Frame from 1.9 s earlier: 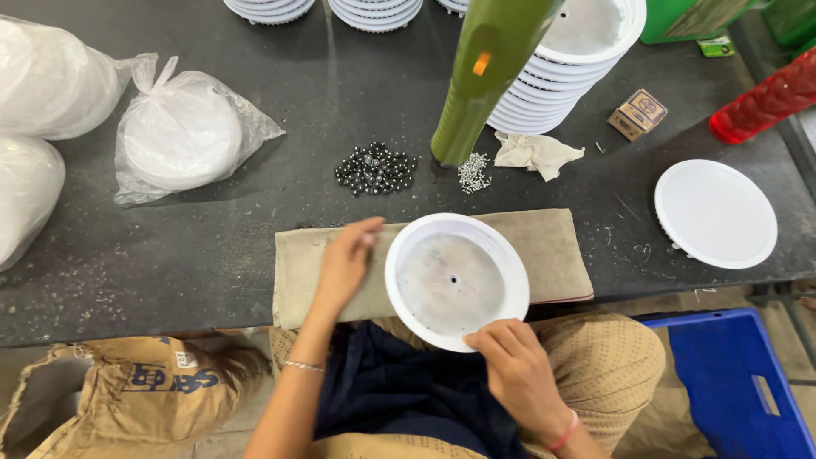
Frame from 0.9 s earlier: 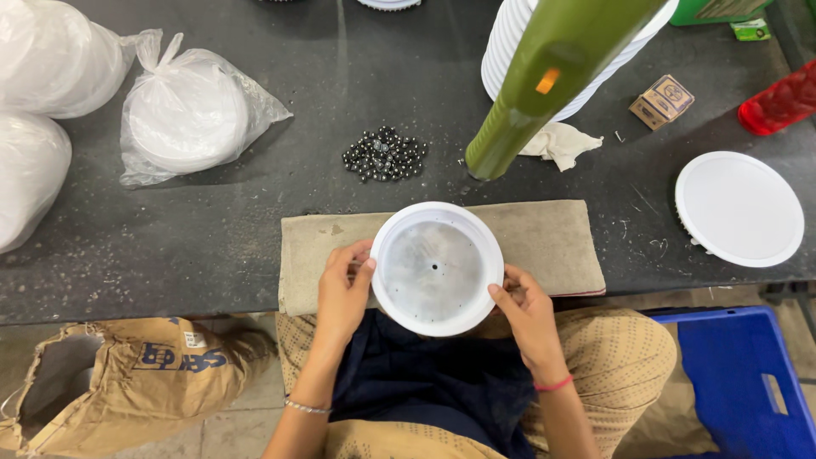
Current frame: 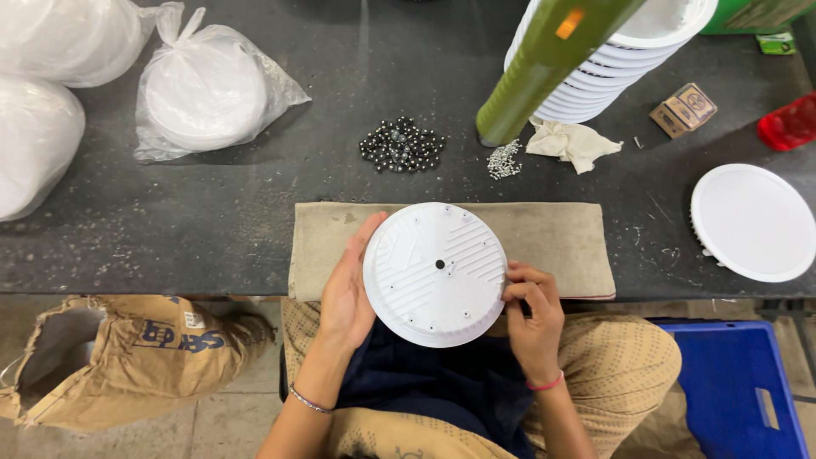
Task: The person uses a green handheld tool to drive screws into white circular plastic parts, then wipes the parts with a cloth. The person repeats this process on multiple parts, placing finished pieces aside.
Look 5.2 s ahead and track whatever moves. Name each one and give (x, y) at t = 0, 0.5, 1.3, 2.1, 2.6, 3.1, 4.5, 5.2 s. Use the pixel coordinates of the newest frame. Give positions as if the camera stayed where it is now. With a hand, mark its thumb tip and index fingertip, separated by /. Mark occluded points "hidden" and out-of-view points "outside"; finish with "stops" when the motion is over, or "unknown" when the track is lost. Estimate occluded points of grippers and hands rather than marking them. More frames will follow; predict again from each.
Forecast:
white round ribbed plastic housing: (436, 274) (441, 293) (453, 243) (452, 236) stops
green electric screwdriver: (548, 57) (548, 57) (548, 57) (575, 28) (610, 86) (566, 177) (556, 189) (561, 171)
left hand: (355, 241)/(383, 217) (399, 243)/(392, 202) (433, 291)/(403, 220) (439, 293)/(409, 231) (439, 294)/(407, 233) (440, 294)/(410, 234) (439, 294)/(399, 219) (439, 295)/(392, 217)
right hand: (509, 291)/(507, 294) (509, 308)/(486, 296) (488, 290)/(472, 298) (505, 85)/(555, 20) (519, 94)/(537, 104) (490, 172)/(508, 178) (474, 182)/(492, 186) (492, 172)/(509, 171)

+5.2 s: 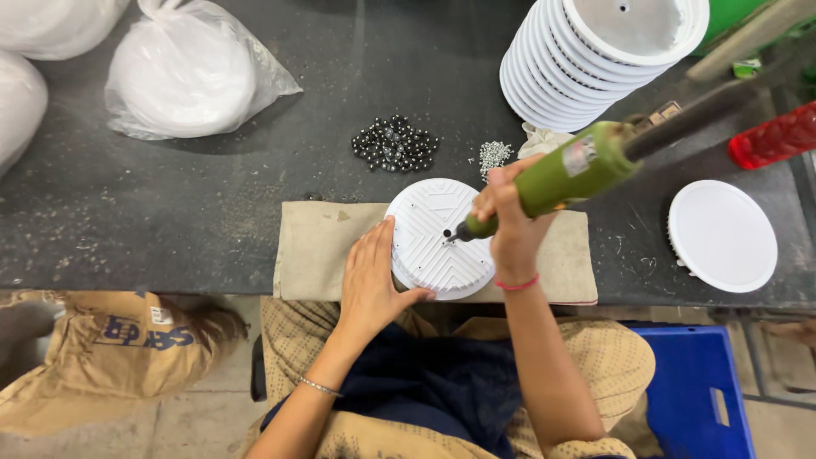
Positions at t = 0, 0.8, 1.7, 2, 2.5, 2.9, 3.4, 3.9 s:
green electric screwdriver: (556, 179) (672, 249) (644, 247) (641, 247) (639, 247) (636, 232) (572, 191) (572, 190)
left hand: (430, 298)/(386, 217) (371, 176)/(373, 169) (404, 183)/(407, 177) (446, 243)/(448, 237) (448, 248)/(450, 243) (435, 266)/(452, 241) stops
right hand: (494, 177)/(511, 177) (616, 226)/(644, 235) (592, 232)/(615, 238) (584, 232)/(611, 239) (586, 234)/(609, 241) (573, 216)/(601, 220) (505, 183)/(523, 187) (498, 183)/(516, 186)

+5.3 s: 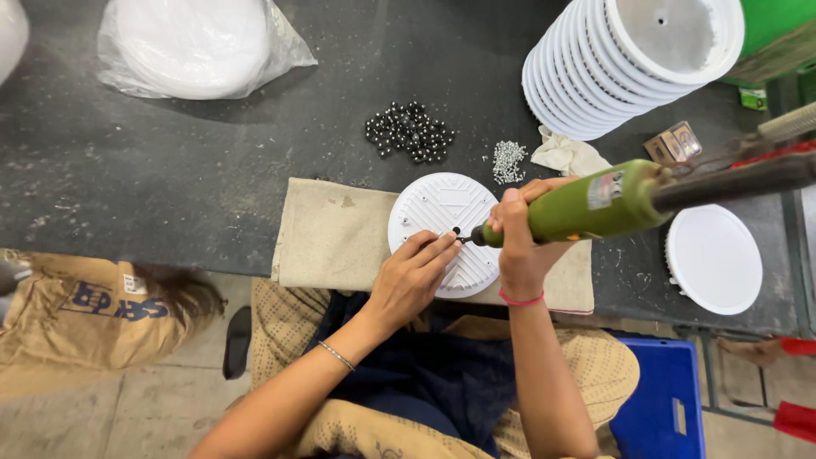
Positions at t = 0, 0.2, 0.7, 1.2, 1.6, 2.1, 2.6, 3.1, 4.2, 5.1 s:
white round ribbed plastic housing: (447, 232) (449, 233) (451, 235) (451, 234) (450, 235) (448, 236) (427, 253) (407, 269) (463, 248) (474, 242)
green electric screwdriver: (580, 208) (601, 226) (600, 220) (583, 206) (577, 202) (685, 133) (603, 66) stops
small black plastic clip: (459, 240) (459, 241) (458, 241) (458, 241) (458, 241) (458, 241) (430, 255) hidden hidden hidden
left hand: (442, 267)/(456, 243) (441, 269)/(455, 245) (441, 259)/(436, 226) (433, 252)/(423, 214) (427, 248)/(413, 207) (405, 297)/(412, 296) (400, 302)/(409, 286) (353, 331)/(363, 316) (379, 263)/(404, 254) (252, 27)/(252, 24)
right hand: (511, 193)/(538, 191) (527, 197)/(549, 195) (525, 195)/(546, 195) (518, 192)/(538, 191) (500, 186)/(520, 190) (566, 207)/(541, 199) (511, 223)/(506, 233) (523, 223)/(513, 230) (504, 261)/(517, 233) (535, 227)/(534, 221)

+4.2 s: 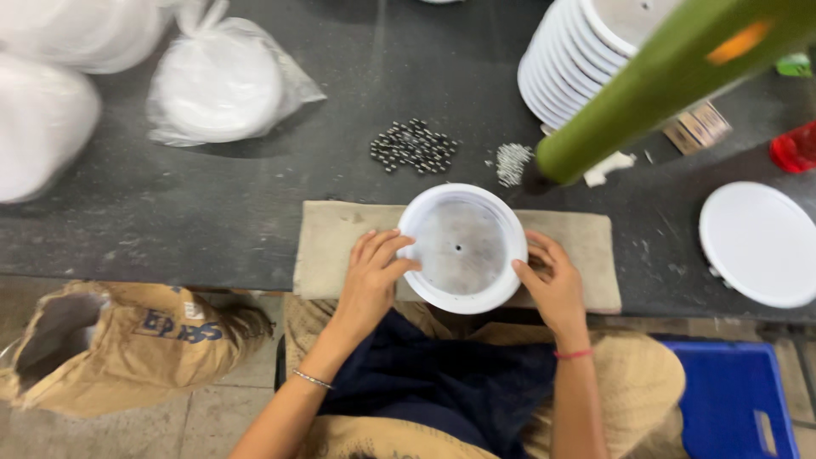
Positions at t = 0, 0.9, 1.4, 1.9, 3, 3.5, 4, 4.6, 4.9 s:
smooth white diffuser disc: hidden hidden hidden (265, 123) (437, 303) (455, 296) (454, 286) (461, 247) (461, 244)
left hand: (390, 272)/(412, 261) (266, 75)/(266, 72) (267, 85)/(258, 81) (243, 133)/(230, 113) (378, 296)/(388, 267) (392, 293)/(400, 268) (401, 277)/(401, 248) (421, 245)/(410, 214) (424, 247)/(412, 212)
right hand: (519, 262)/(530, 233) (549, 226)/(548, 221) (546, 227)/(544, 221) (558, 228)/(557, 221) (500, 314)/(501, 292) (511, 317)/(515, 299) (517, 297)/(519, 282) (513, 260)/(518, 244) (513, 256)/(519, 239)

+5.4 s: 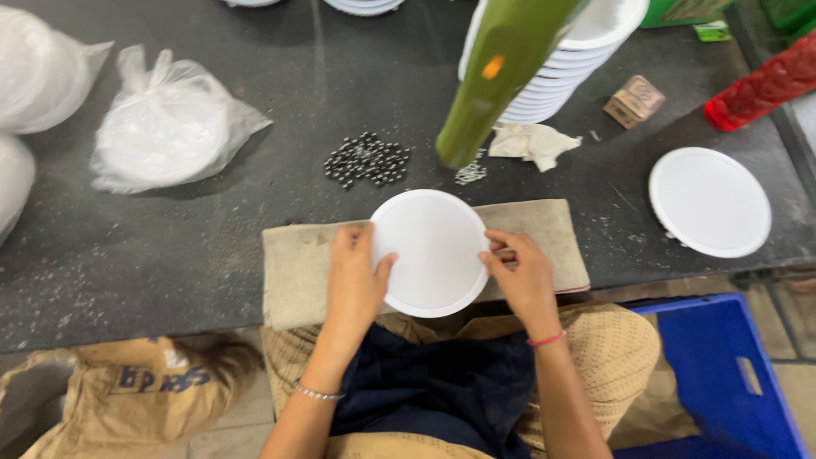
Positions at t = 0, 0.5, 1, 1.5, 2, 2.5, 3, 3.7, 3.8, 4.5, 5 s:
white round ribbed plastic housing: (428, 252) (466, 255) (462, 258) (439, 286) (396, 285) (363, 289) (342, 290) (330, 283) (330, 282) (361, 262) (369, 270)
smooth white diffuser disc: (428, 251) (408, 254) (406, 253) (387, 277) (411, 281) hidden hidden hidden hidden hidden hidden
left hand: (392, 256)/(370, 222) (394, 270)/(377, 222) (379, 247)/(347, 208) (367, 259)/(333, 234) (391, 287)/(358, 228) (375, 314)/(393, 296) (382, 323)/(388, 305) (381, 324)/(387, 307) (381, 323)/(387, 307) (372, 294)/(364, 270) (382, 307)/(379, 284)
right hand: (481, 258)/(486, 235) (449, 288)/(466, 254) (457, 277)/(482, 244) (447, 300)/(462, 262) (450, 288)/(472, 237) (432, 306)/(423, 275) (422, 316)/(412, 285) (423, 316)/(412, 285) (424, 316)/(413, 285) (393, 284)/(448, 236) (410, 277)/(436, 254)

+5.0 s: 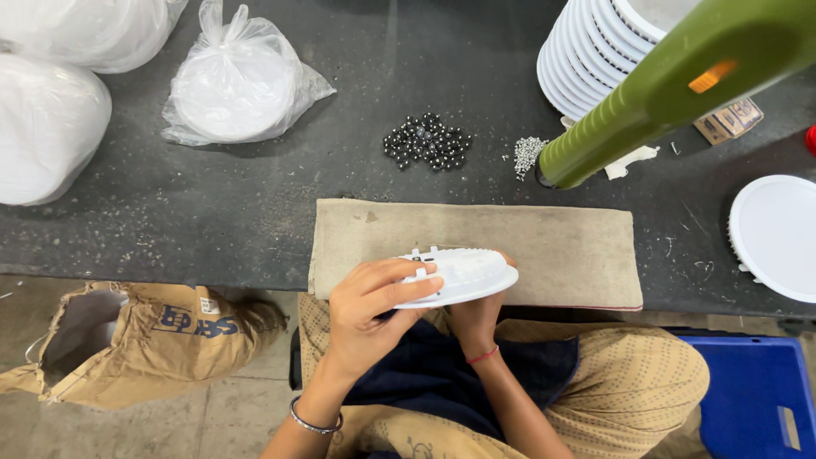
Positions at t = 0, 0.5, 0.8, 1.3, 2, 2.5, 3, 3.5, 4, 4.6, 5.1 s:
white round ribbed plastic housing: (453, 277) (452, 279) (451, 278) (458, 286) (458, 287) (445, 292) (437, 289) (437, 287) (465, 282) (458, 279) (457, 280)
green electric screwdriver: (669, 87) (669, 87) (669, 87) (669, 87) (669, 87) (669, 87) (669, 87) (669, 87) (702, 72) (707, 325) (684, 319)
left hand: (431, 303)/(434, 280) (429, 309)/(435, 286) (429, 304)/(434, 282) (430, 310)/(444, 290) (437, 310)/(450, 290) (437, 314)/(437, 273) (437, 310)/(433, 268) (438, 308)/(439, 274) (439, 306)/(446, 287) stops
right hand: (451, 271)/(482, 252) (448, 274)/(482, 256) (453, 272)/(475, 254) (555, 173)/(553, 164) (565, 176)/(570, 164) (480, 314)/(466, 303) (471, 313)/(459, 305) (480, 306)/(463, 295) (590, 104)/(615, 81) (668, 272)/(645, 277) (633, 268)/(622, 279)

